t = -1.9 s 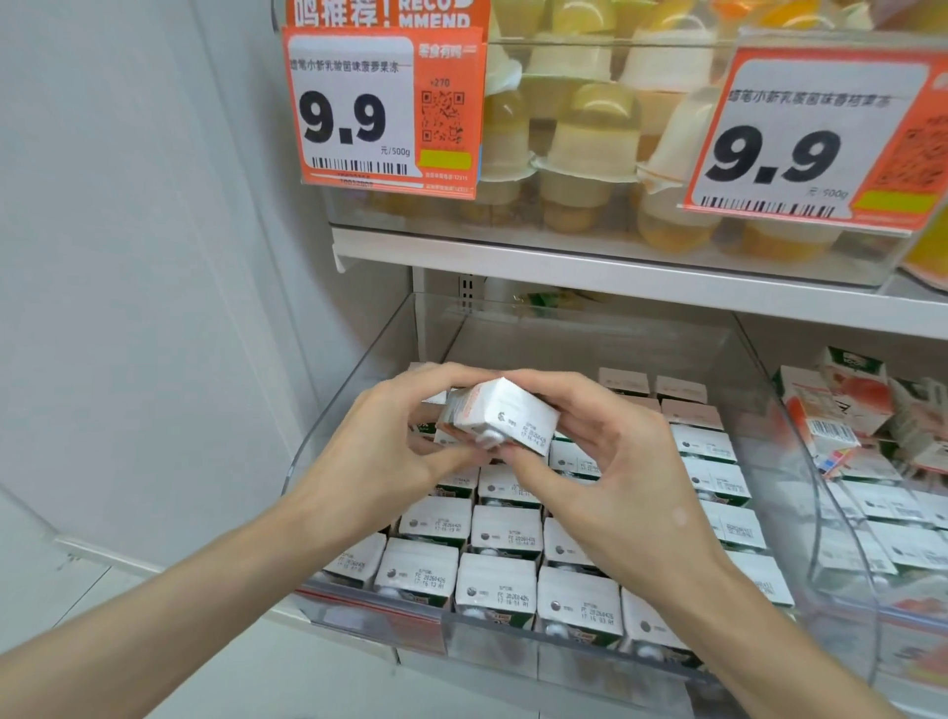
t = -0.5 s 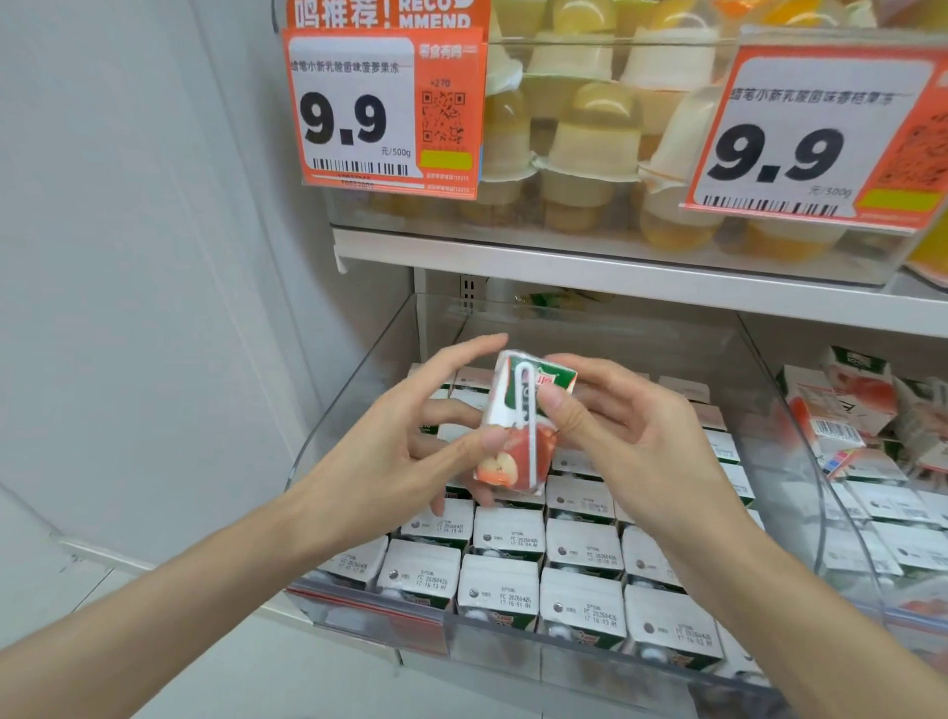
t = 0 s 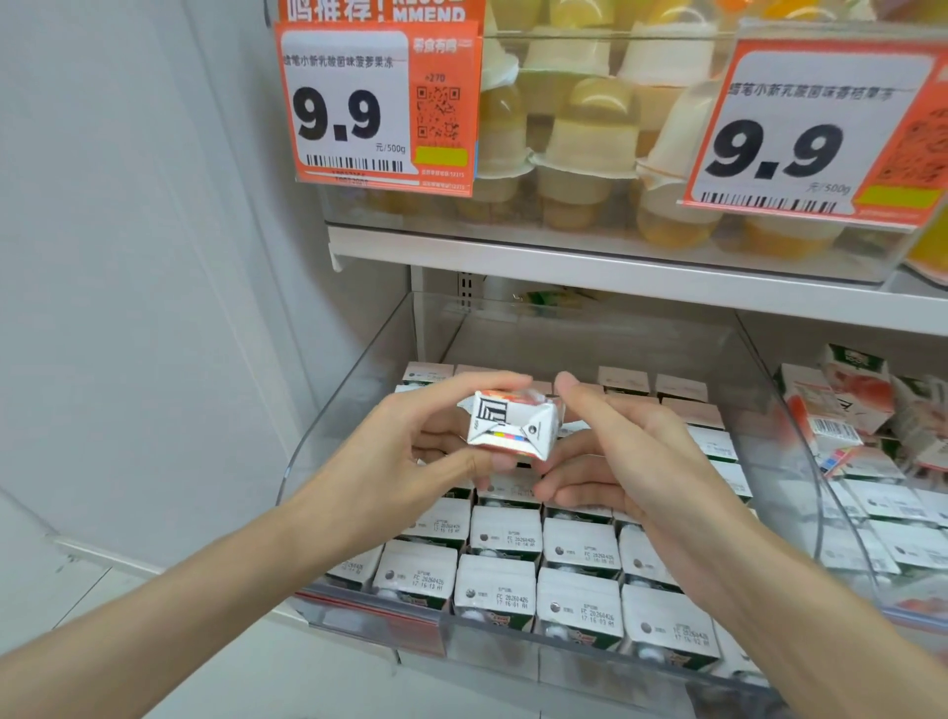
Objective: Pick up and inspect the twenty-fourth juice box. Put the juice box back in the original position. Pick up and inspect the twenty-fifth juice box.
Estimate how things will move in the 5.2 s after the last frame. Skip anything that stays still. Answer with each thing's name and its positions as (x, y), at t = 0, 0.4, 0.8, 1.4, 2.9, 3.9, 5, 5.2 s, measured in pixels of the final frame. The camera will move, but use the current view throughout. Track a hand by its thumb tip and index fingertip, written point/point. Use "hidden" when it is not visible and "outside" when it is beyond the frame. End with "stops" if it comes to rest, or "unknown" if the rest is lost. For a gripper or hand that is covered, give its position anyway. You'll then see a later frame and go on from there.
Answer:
small apple juice box: (512, 422) (518, 410) (511, 413) (511, 402) (409, 385) (392, 430) stops
small apple juice box: hidden hidden hidden hidden hidden (412, 399) (529, 437) (538, 429)
left hand: (510, 458)/(536, 383) (520, 480)/(524, 346) (520, 499)/(510, 353) (495, 430)/(512, 368) (372, 481)/(383, 466) (408, 514)/(427, 528) (520, 442)/(531, 406) (520, 422)/(539, 399)
right hand: (558, 377)/(538, 418) (555, 392)/(542, 380) (509, 412)/(525, 353) (534, 403)/(518, 369) (430, 377)/(433, 342) (426, 399)/(424, 375) (567, 413)/(560, 383) (567, 419)/(572, 375)

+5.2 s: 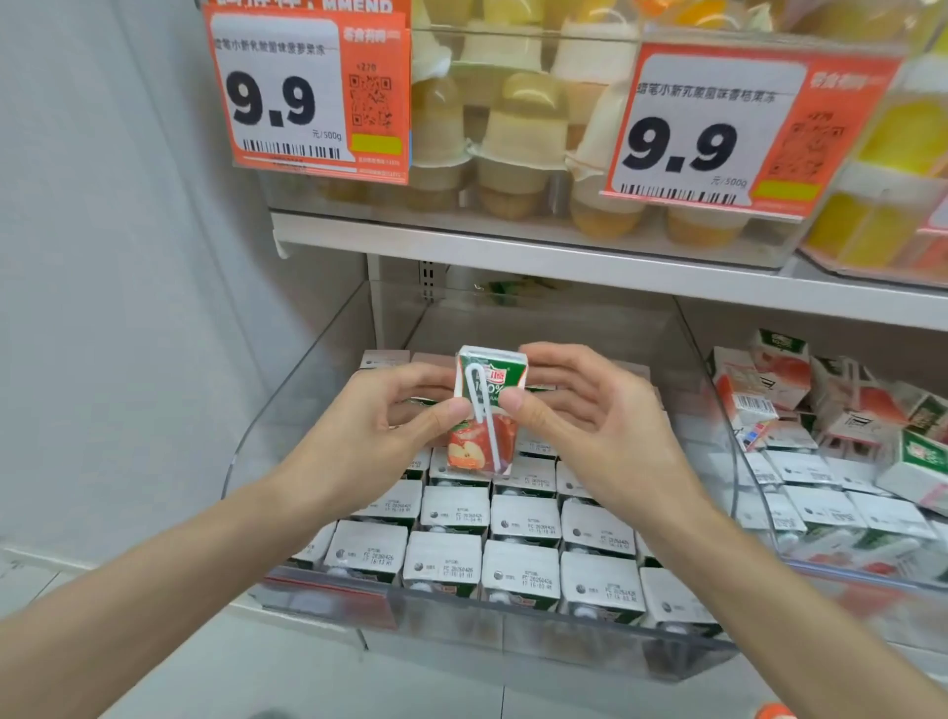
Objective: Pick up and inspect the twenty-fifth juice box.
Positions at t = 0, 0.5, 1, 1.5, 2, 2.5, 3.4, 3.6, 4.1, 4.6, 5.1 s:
small apple juice box: (486, 411) (507, 399) (480, 408) (471, 402) (478, 392) (494, 393) (467, 418) (487, 414) (463, 396) (483, 398) (474, 397)
left hand: (466, 404)/(485, 381) (469, 406)/(487, 363) (459, 410)/(496, 378) (458, 390)/(472, 382) (455, 389)/(468, 385) (459, 382)/(478, 349) (459, 367)/(483, 383) (456, 380)/(483, 382) (460, 375)/(502, 396) (459, 382)/(487, 378) (468, 411)/(491, 403)
right hand: (509, 399)/(517, 359) (532, 395)/(531, 402) (518, 404)/(507, 397) (493, 395)/(484, 374) (502, 392)/(502, 369) (510, 371)/(479, 378) (494, 382)/(484, 375) (509, 385)/(484, 392) (497, 395)/(485, 402) (508, 367)/(508, 377) (500, 385)/(484, 385)

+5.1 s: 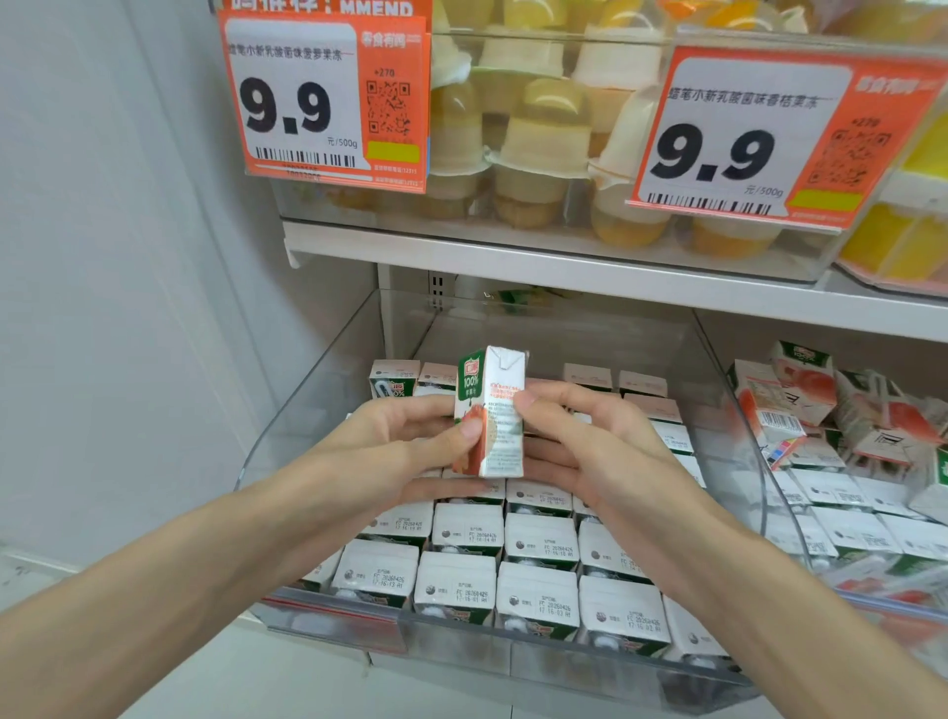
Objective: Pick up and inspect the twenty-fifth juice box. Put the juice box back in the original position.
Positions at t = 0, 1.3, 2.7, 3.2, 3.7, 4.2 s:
small apple juice box: (489, 412) (478, 440) (401, 361) (384, 403) stops
small apple juice box: hidden hidden hidden hidden (437, 402) (480, 386)
left hand: (482, 427)/(506, 418) (490, 438)/(457, 410) (376, 418)/(372, 354) (380, 412)/(365, 400) (377, 417)/(370, 403) (460, 426)/(436, 345)
right hand: (516, 400)/(498, 398) (499, 399)/(481, 400) (404, 352)/(411, 314) (396, 406)/(390, 386) (429, 414)/(450, 387) (503, 365)/(506, 341)

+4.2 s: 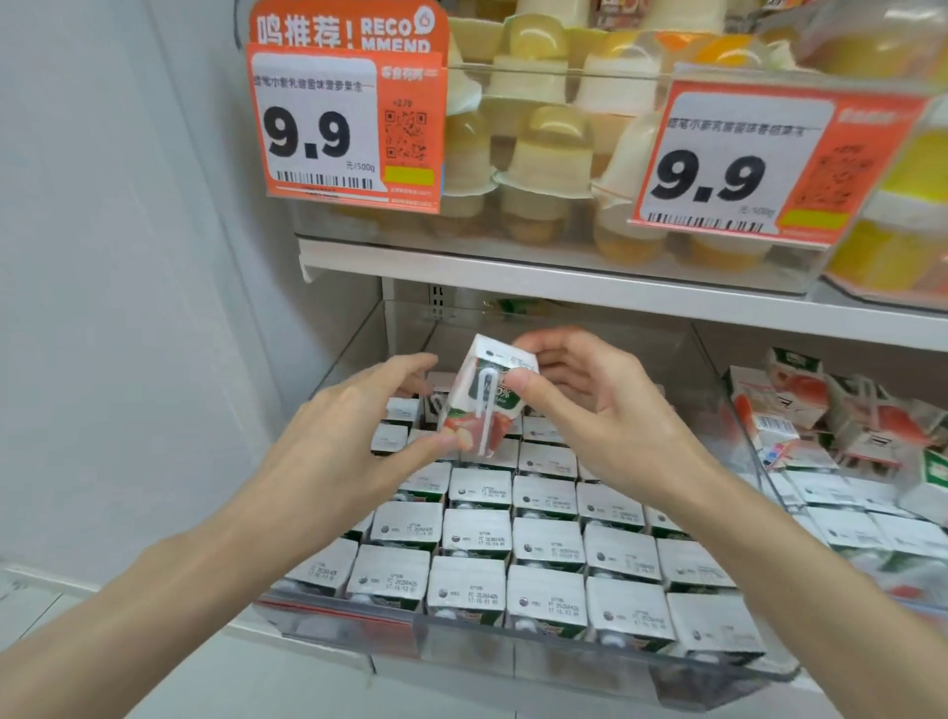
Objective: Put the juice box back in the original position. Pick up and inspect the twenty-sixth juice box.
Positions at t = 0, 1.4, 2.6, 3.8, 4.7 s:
small apple juice box: (486, 394) (491, 411) (501, 408) (487, 400) (482, 402)
left hand: (470, 434)/(443, 355) (481, 413)/(520, 406) (478, 417)/(498, 388) (478, 408)/(495, 397) (469, 404)/(496, 394)
right hand: (510, 375)/(512, 351) (530, 412)/(513, 419) (531, 416)/(532, 406) (544, 418)/(506, 414) (543, 421)/(501, 404)

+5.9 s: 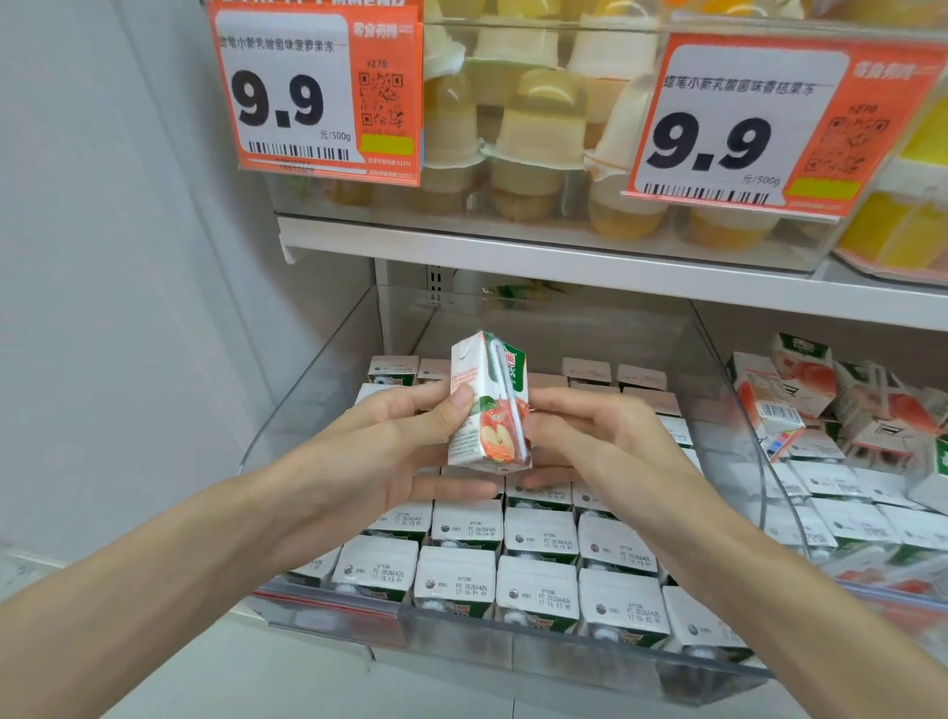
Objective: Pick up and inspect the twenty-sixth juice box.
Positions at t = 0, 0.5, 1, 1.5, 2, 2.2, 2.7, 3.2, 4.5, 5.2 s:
small apple juice box: (489, 402) (479, 399) (508, 406) (483, 399) (493, 401) (506, 378) (512, 420) (516, 402) (499, 391) (490, 375)
left hand: (475, 400)/(516, 404) (455, 401)/(506, 399) (481, 395)/(513, 387) (483, 428)/(493, 386) (488, 439)/(474, 390) (488, 430)/(490, 362) (503, 453)/(530, 374) (496, 432)/(515, 359) (490, 437)/(482, 372) (472, 398)/(458, 324)
right hand: (522, 416)/(493, 395) (533, 408)/(517, 411) (530, 387)/(502, 410) (502, 410)/(477, 375) (507, 438)/(494, 368) (520, 416)/(505, 364) (540, 388)/(525, 400) (540, 411)/(500, 417) (509, 433)/(511, 390) (494, 390)/(498, 339)

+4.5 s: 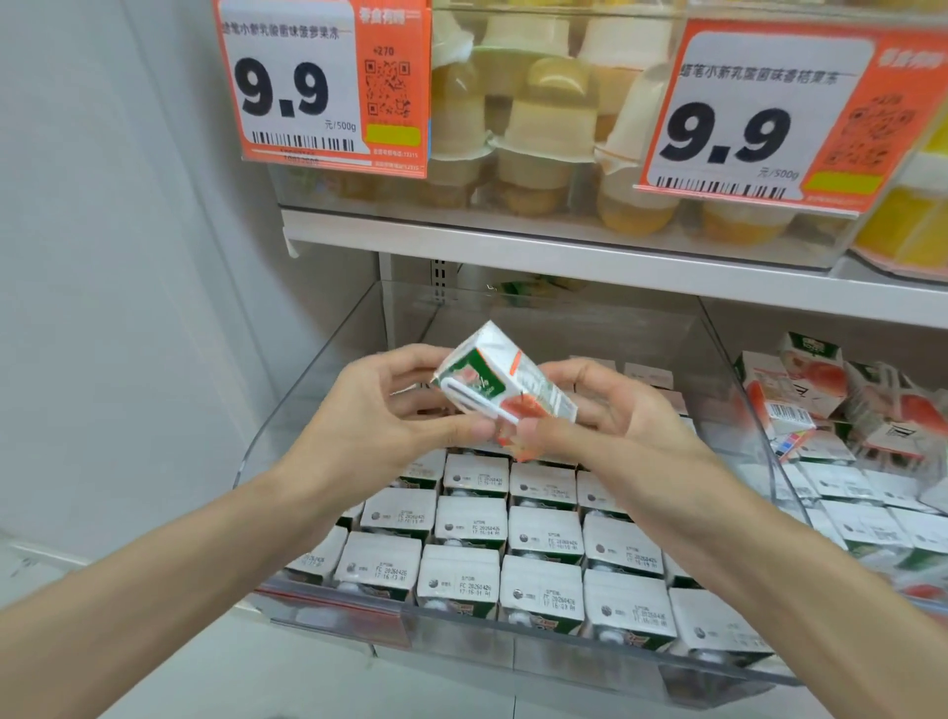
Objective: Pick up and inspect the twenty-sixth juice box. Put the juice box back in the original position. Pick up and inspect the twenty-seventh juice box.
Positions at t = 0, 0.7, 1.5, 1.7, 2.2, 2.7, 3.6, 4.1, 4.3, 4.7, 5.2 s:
small apple juice box: (504, 388) (494, 372) (444, 399) (447, 401) (447, 401) (447, 401) (447, 401) hidden hidden hidden hidden
small apple juice box: hidden hidden hidden (491, 406) (496, 395) (529, 385) (533, 427) (506, 405) (496, 405) (498, 395) (494, 393)
left hand: (495, 435)/(488, 369) (477, 395)/(463, 321) (415, 419)/(419, 357) (418, 419)/(424, 364) (422, 428)/(446, 415) (513, 416)/(519, 381) (499, 425)/(517, 391) (485, 397)/(528, 392) (489, 398)/(527, 403) (484, 380)/(515, 397) (472, 373)/(512, 393)
right hand: (514, 432)/(517, 388) (500, 387)/(504, 335) (448, 402)/(442, 375) (493, 405)/(492, 383) (498, 406)/(508, 385) (553, 356)/(552, 325) (569, 402)/(563, 407) (556, 422)/(531, 389) (518, 429)/(514, 389) (512, 424)/(530, 387) (540, 400)/(516, 397)

